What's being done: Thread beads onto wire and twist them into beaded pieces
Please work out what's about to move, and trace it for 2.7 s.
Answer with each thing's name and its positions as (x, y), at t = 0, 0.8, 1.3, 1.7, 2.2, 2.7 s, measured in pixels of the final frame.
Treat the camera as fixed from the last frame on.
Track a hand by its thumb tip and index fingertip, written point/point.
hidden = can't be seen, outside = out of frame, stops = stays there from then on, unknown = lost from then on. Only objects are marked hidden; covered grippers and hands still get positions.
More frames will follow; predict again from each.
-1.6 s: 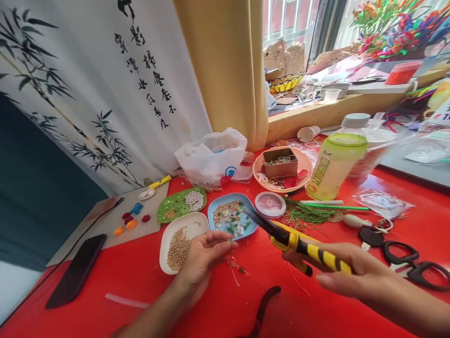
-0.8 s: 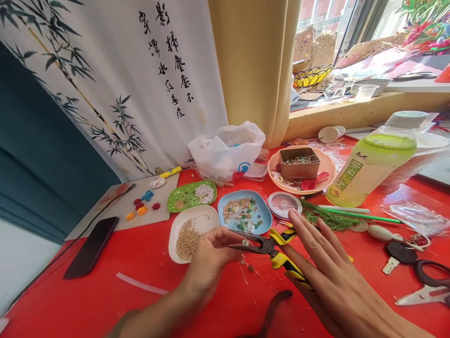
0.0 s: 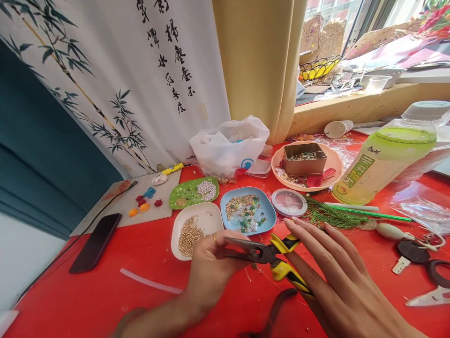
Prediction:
left hand: (257, 258)/(250, 245) (257, 255)/(243, 259) (258, 256)/(240, 261) (259, 253)/(240, 240) (260, 254)/(250, 243) (260, 253)/(250, 248)
right hand: (316, 273)/(284, 258) (311, 276)/(284, 261) (314, 274)/(286, 262) (297, 266)/(281, 240) (294, 267)/(280, 260) (293, 267)/(277, 253)

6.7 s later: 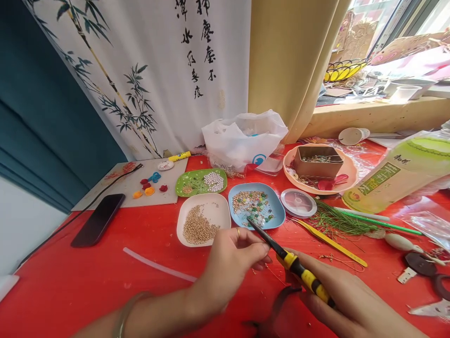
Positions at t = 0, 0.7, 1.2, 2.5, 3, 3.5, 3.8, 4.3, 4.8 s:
yellow and black needle-nose pliers: (290, 261) (294, 261) (305, 254) (325, 258) (321, 259) (318, 260) (315, 252) (321, 258) (316, 255)
left hand: (269, 245)/(269, 251) (272, 248)/(272, 251) (271, 242)/(269, 248) (264, 230)/(268, 238) (263, 231)/(267, 235) (263, 235)/(264, 239) (262, 233)/(265, 237) (263, 235)/(269, 238) (265, 238)/(266, 246)
right hand: (306, 284)/(282, 273) (292, 273)/(287, 272) (307, 272)/(287, 250) (330, 273)/(313, 239) unknown

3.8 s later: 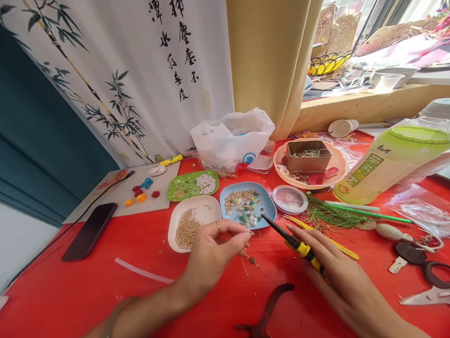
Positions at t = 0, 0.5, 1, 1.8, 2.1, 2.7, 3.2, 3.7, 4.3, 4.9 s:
yellow and black needle-nose pliers: (302, 249) (309, 254) (304, 252) (308, 249) (309, 255) (361, 263) stops
small green bead piece: (251, 234) (252, 234) (253, 238) (254, 237) (253, 237) (260, 251) (261, 249) (264, 255) (266, 259) (266, 263)
left hand: (248, 234)/(251, 237) (249, 236)/(253, 238) (251, 239)/(252, 247) (250, 238)/(253, 242) (253, 237)/(253, 240) (261, 250)/(264, 255) (264, 248)/(263, 242) (268, 260)/(261, 251) (267, 265)/(264, 258) (268, 269)/(264, 258)
right hand: (308, 258)/(290, 228) (312, 266)/(306, 266) (321, 262)/(301, 250) (330, 262)/(320, 260) (320, 265)/(325, 266) (273, 248)/(265, 257) (279, 247)/(275, 259) (279, 255)/(275, 267) (280, 257)/(277, 273) (294, 284)/(268, 272)

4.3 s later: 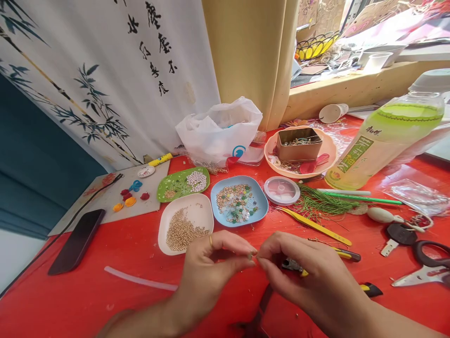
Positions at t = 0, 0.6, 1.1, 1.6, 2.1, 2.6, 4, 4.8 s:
left hand: (255, 262)/(251, 256) (257, 266)/(251, 255) (259, 268)/(252, 259) (248, 256)/(259, 257) (251, 263)/(265, 267) (251, 268)/(265, 275) (255, 259)/(261, 242) (251, 261)/(265, 255)
right hand: (269, 253)/(266, 270) (282, 282)/(257, 270) (300, 297)/(260, 276) (280, 275)/(263, 273) (284, 281)/(260, 276) (275, 261)/(266, 275) (270, 255)/(266, 265) (274, 258)/(269, 273)

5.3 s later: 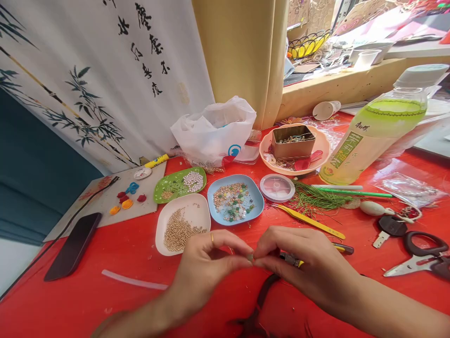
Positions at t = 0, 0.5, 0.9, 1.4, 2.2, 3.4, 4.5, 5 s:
small green bead piece: (252, 258) (253, 264) (253, 260) (254, 259) (250, 249) (248, 242) hidden hidden
left hand: (253, 261)/(254, 255) (260, 274)/(254, 260) (256, 261)/(253, 254) (258, 259)/(253, 255) (251, 247)/(248, 247) (249, 242)/(244, 236) (238, 243)/(242, 241) (212, 266)/(223, 266)
right hand: (257, 251)/(262, 264) (254, 259)/(261, 258) (258, 261)/(261, 255) (259, 260)/(263, 258) (252, 249)/(261, 250) (255, 247)/(252, 244) (271, 237)/(280, 245) unknown

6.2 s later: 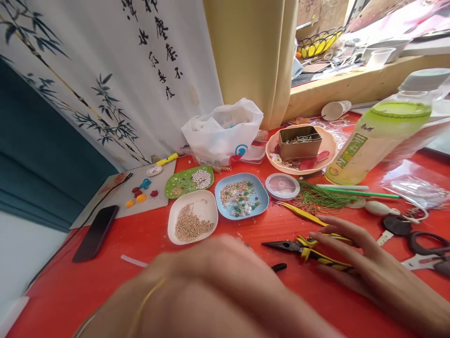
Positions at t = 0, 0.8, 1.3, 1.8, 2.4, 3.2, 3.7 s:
yellow and black needle-nose pliers: (307, 248) (322, 217) stops
thin gold wire strand: hidden (303, 262) (303, 262) hidden hidden (277, 230) (267, 198)
right hand: (324, 262)/(311, 237) (338, 253)/(342, 262) (335, 263)/(327, 262) (316, 256)/(323, 270) (303, 236)/(306, 245) (320, 252)/(313, 255) (293, 178)/(290, 188)

